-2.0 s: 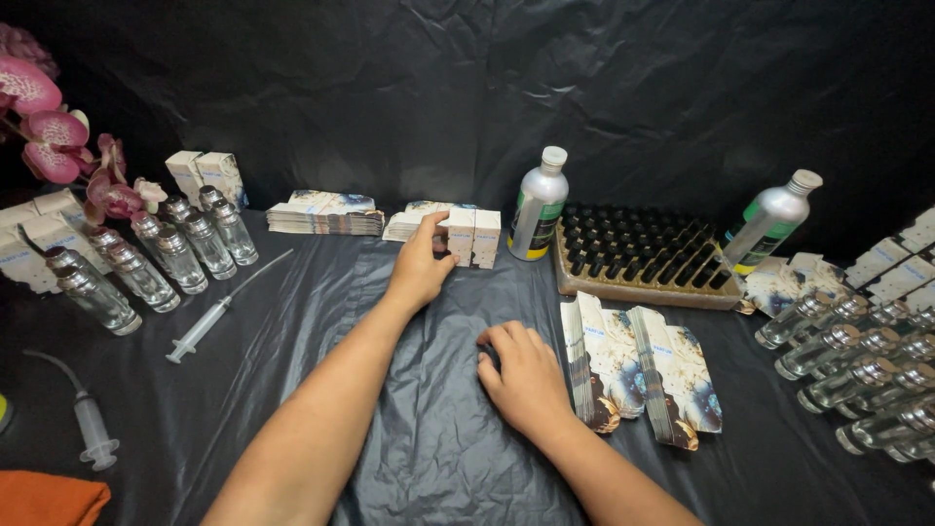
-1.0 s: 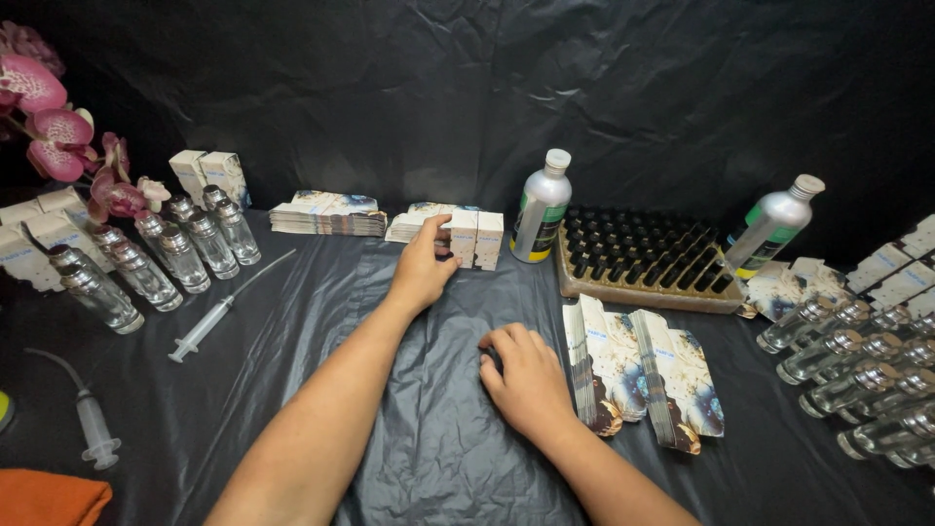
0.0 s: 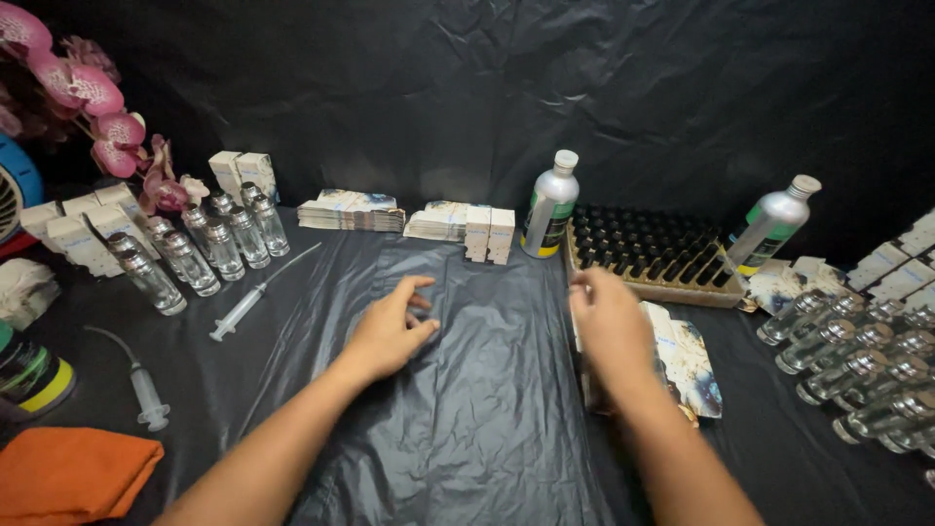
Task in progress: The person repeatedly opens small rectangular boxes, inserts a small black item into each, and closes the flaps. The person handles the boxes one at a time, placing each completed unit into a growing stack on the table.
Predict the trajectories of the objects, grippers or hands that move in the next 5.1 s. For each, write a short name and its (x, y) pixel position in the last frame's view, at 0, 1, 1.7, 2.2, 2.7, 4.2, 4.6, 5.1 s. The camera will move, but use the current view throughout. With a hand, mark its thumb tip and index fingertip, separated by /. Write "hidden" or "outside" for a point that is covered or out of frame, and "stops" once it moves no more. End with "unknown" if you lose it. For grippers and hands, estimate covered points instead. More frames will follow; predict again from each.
floral printed carton: (687, 362) (682, 363) (527, 374) (510, 325) (486, 359) (465, 362) stops
left hand: (435, 325)/(430, 283) (439, 343)/(442, 311) unknown
right hand: (572, 291)/(571, 287) (688, 332)/(711, 298) (533, 338)/(532, 306) (531, 335)/(540, 307) (509, 335)/(522, 326) (865, 371)/(799, 305) (533, 288)/(532, 273) (698, 270)/(714, 260)

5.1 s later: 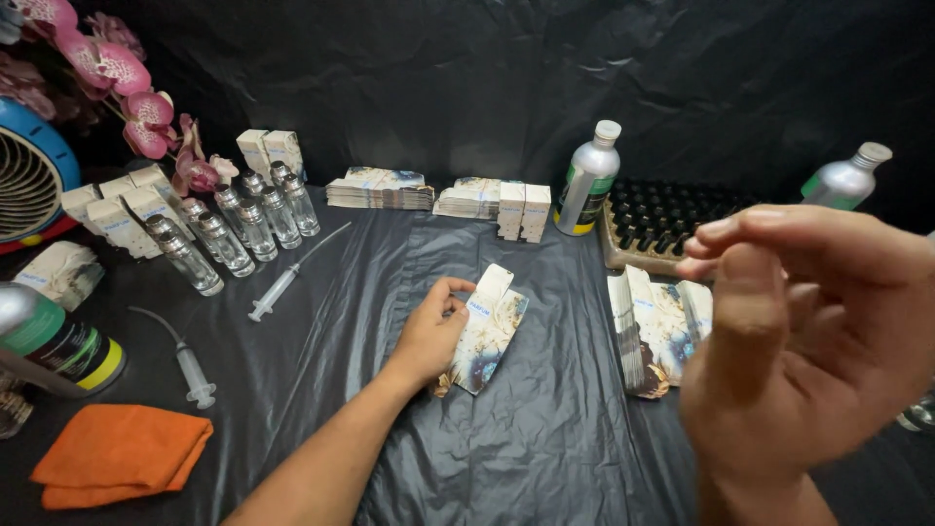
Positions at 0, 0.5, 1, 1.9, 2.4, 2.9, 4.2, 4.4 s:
floral printed carton: (486, 332) (481, 329) (487, 324) (497, 311) (499, 297) (509, 307) (499, 325) (484, 336)
left hand: (462, 311)/(472, 291) (461, 304)/(472, 283) (492, 319)/(484, 284) (496, 335)/(485, 299) (500, 332)/(500, 326) (507, 345)/(508, 335) (496, 344)/(498, 337) (502, 329)/(502, 325)
right hand: (749, 232)/(767, 222) (505, 302)/(513, 275) (510, 298)/(514, 298) (504, 308)/(532, 261) (493, 312)/(497, 306) (514, 296)/(513, 288) (507, 300)/(506, 290) (494, 308)/(494, 300)

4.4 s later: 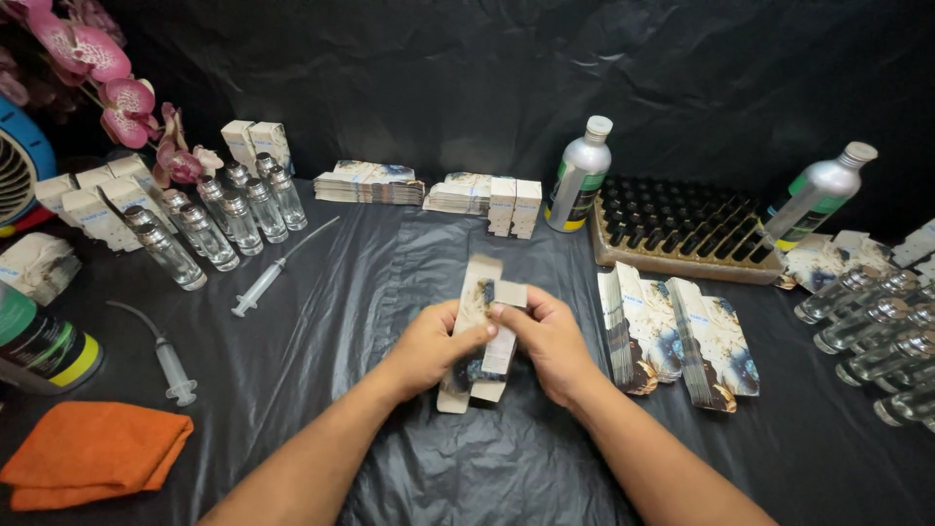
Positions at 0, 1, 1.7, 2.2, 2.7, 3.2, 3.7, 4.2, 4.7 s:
floral printed carton: (481, 335) (500, 288) (508, 303) (494, 274) (477, 316) (474, 327) (492, 314) (494, 326) (512, 359)
left hand: (498, 328)/(498, 323) (493, 330)/(494, 322) (491, 346)/(495, 332) (451, 287)/(448, 271) (456, 295)/(459, 297) (447, 285)/(453, 300) (490, 338)/(467, 252) (493, 352)/(491, 280) (514, 384)/(514, 312)
right hand: (491, 306)/(490, 298) (480, 317)/(484, 312) (531, 281)/(530, 278) (535, 282)/(554, 265) (484, 339)/(480, 285) (468, 359)/(474, 281) (488, 320)/(503, 260) (505, 319)/(519, 269) (528, 282)/(523, 280)

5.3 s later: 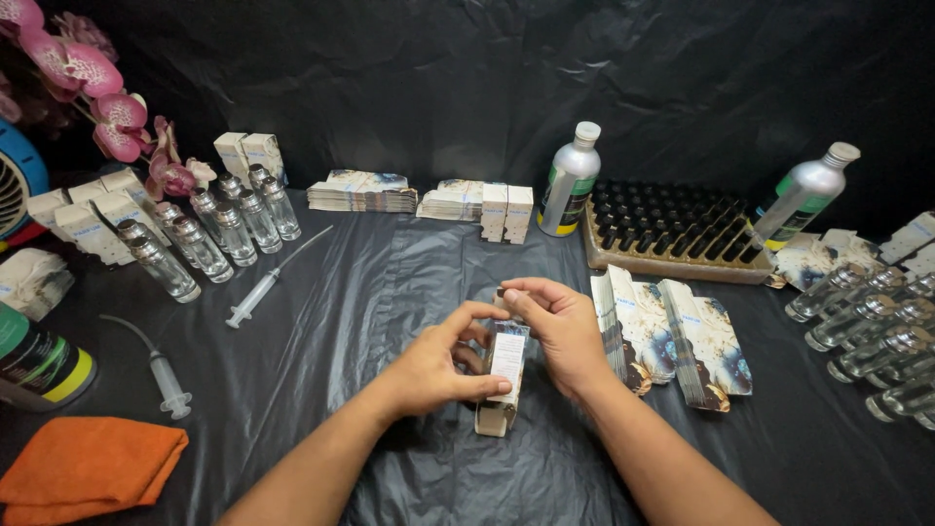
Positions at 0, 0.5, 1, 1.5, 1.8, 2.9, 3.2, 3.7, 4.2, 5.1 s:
floral printed carton: (504, 364) (499, 365) (500, 366) (500, 365) (498, 366) (493, 356) (491, 355) (490, 353) (488, 351) (476, 312)
left hand: (504, 386)/(501, 318) (501, 384)/(496, 315) (500, 388)/(499, 318) (501, 387)/(500, 320) (500, 388)/(499, 319) (492, 379)/(492, 307) (491, 376)/(488, 303) (490, 371)/(482, 302) (487, 368)/(474, 296) (455, 303)/(436, 281)
right hand: (506, 293)/(504, 282) (503, 298)/(503, 287) (505, 299)/(502, 289) (494, 299)/(497, 289) (504, 300)/(503, 292) (509, 295)/(498, 281) (514, 293)/(497, 280) (511, 296)/(493, 287) (508, 302)/(490, 300) (488, 329)/(498, 267)

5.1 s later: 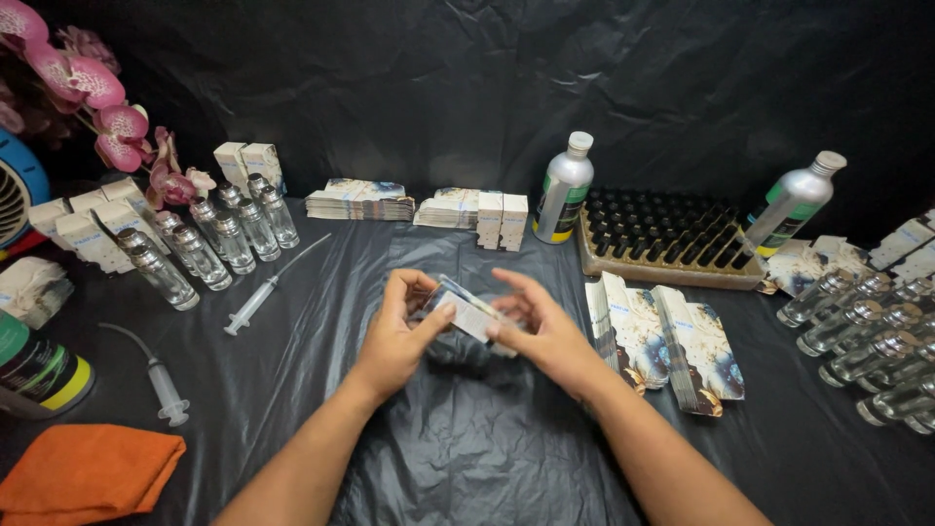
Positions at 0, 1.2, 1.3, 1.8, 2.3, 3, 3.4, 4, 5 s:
floral printed carton: (473, 316) (492, 340) (493, 341) (501, 363) (499, 361) (498, 359) (497, 360) (496, 360) (488, 344)
left hand: (453, 308)/(435, 285) (489, 364)/(489, 306) (489, 364)/(489, 309) (498, 383)/(501, 324) (495, 380)/(498, 322) (495, 379)/(498, 321) (494, 381)/(498, 322) (494, 379)/(498, 319) (485, 368)/(486, 300)
right hand: (486, 333)/(495, 271) (517, 294)/(508, 298) (514, 297)/(520, 280) (503, 300)/(511, 288) (503, 303)/(506, 288) (506, 298)/(503, 284) (504, 298)/(503, 285) (499, 299)/(498, 285) (492, 322)/(498, 264)

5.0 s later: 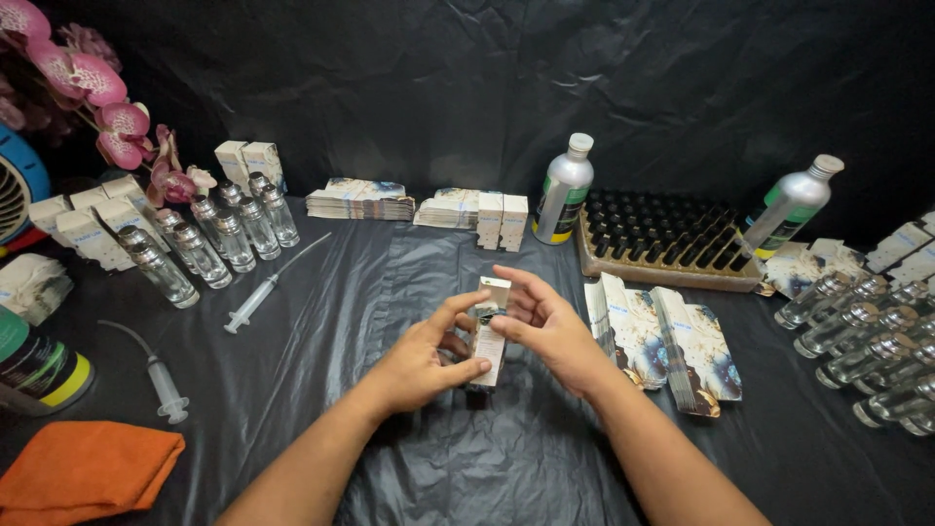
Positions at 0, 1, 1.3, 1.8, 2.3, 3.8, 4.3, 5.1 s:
floral printed carton: (488, 343) (483, 349) (485, 339) (480, 335) (473, 319) (473, 316) (467, 339) (459, 322)
small glass vial with black cap: hidden hidden hidden hidden hidden (681, 152) (469, 290) hidden
left hand: (485, 368)/(486, 299) (480, 378)/(484, 307) (478, 365)/(469, 288) (481, 359)/(468, 292) (475, 342)/(464, 285) (476, 335)/(465, 281) (470, 357)/(458, 293) (466, 351)/(452, 291)
right hand: (492, 321)/(498, 264) (491, 328)/(502, 258) (516, 301)/(517, 250) (505, 299)/(511, 253) (632, 227)/(644, 200) (709, 134)/(710, 115) (481, 275)/(480, 251) (459, 317)/(459, 286)

